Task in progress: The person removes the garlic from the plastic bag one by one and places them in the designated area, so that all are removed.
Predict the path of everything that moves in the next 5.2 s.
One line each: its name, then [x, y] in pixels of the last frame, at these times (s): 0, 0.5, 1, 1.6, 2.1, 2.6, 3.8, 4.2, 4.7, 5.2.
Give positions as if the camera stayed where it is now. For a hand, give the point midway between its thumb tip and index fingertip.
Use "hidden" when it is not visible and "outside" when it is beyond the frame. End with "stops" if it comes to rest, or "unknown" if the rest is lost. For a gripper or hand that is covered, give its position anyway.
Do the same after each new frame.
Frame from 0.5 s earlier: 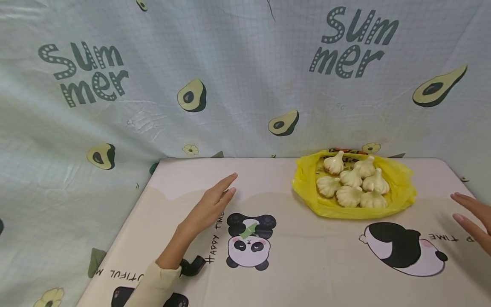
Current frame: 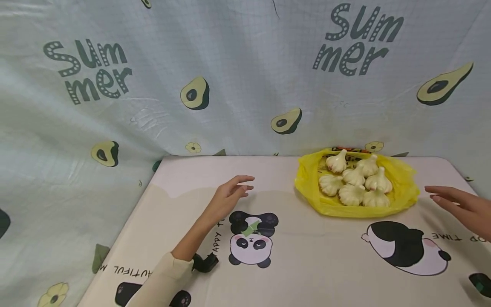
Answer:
left hand: [248, 183] [272, 181] [299, 178] [314, 172] [330, 173] [340, 178] [333, 183] [329, 181] [330, 183] [337, 175]
right hand: [425, 191] [418, 176] [400, 174] [398, 181] [394, 183] [394, 190] [395, 191] stops

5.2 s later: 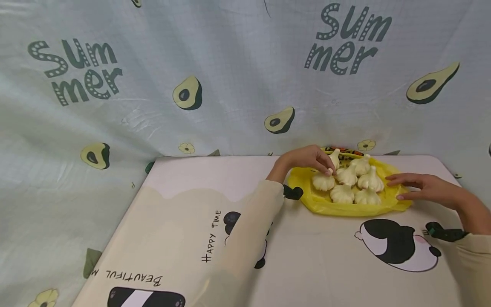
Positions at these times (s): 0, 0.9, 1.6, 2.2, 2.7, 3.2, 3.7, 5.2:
white garlic bulb: [323, 181] [310, 181] [286, 186] [269, 187] [254, 184] [238, 179] [222, 177] [212, 174]
left hand: [330, 174] [315, 169] [290, 177] [273, 179] [257, 177] [239, 171] [222, 168] [210, 164]

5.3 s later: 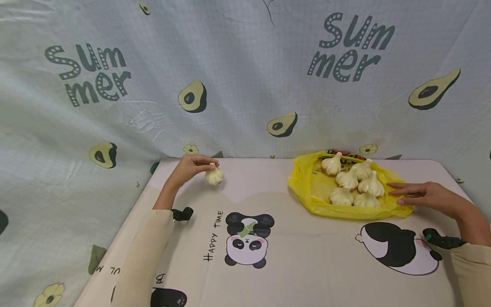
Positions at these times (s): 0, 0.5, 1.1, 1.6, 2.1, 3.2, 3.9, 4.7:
white garlic bulb: [215, 176] [216, 171] [218, 167] stops
left hand: [213, 165] [215, 162] [218, 159] [217, 158] [218, 152] [236, 160] [254, 171] [268, 173]

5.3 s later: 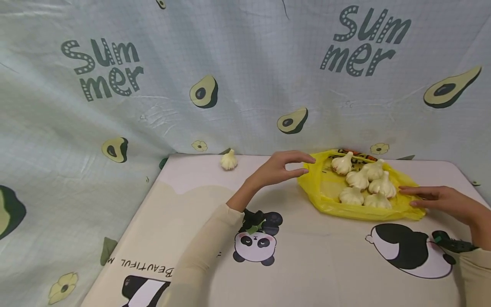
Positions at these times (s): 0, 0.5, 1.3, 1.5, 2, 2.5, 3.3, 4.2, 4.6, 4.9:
left hand: [307, 168] [324, 163] [349, 171] [352, 175] [360, 188] [362, 193] [356, 191] [351, 192] stops

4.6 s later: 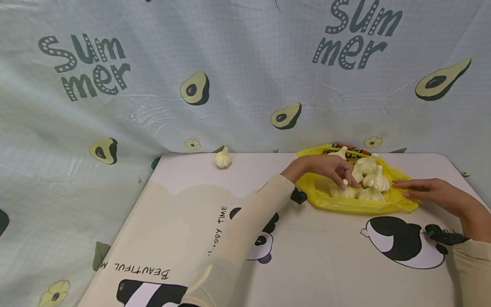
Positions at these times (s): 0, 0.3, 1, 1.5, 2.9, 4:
white garlic bulb: [342, 192] [340, 192] [339, 188] [328, 180] [301, 174] [276, 172]
left hand: [344, 187] [347, 189] [342, 184] [330, 175] [301, 167] [276, 167]

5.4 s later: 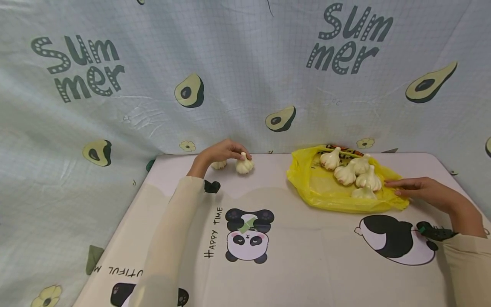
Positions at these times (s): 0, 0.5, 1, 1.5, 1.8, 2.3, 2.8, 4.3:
white garlic bulb: [245, 165] [242, 164] [242, 161] [238, 161] [239, 161] [236, 162] stops
left hand: [245, 159] [241, 159] [242, 157] [239, 156] [238, 157] [234, 154] [238, 153] [313, 176]

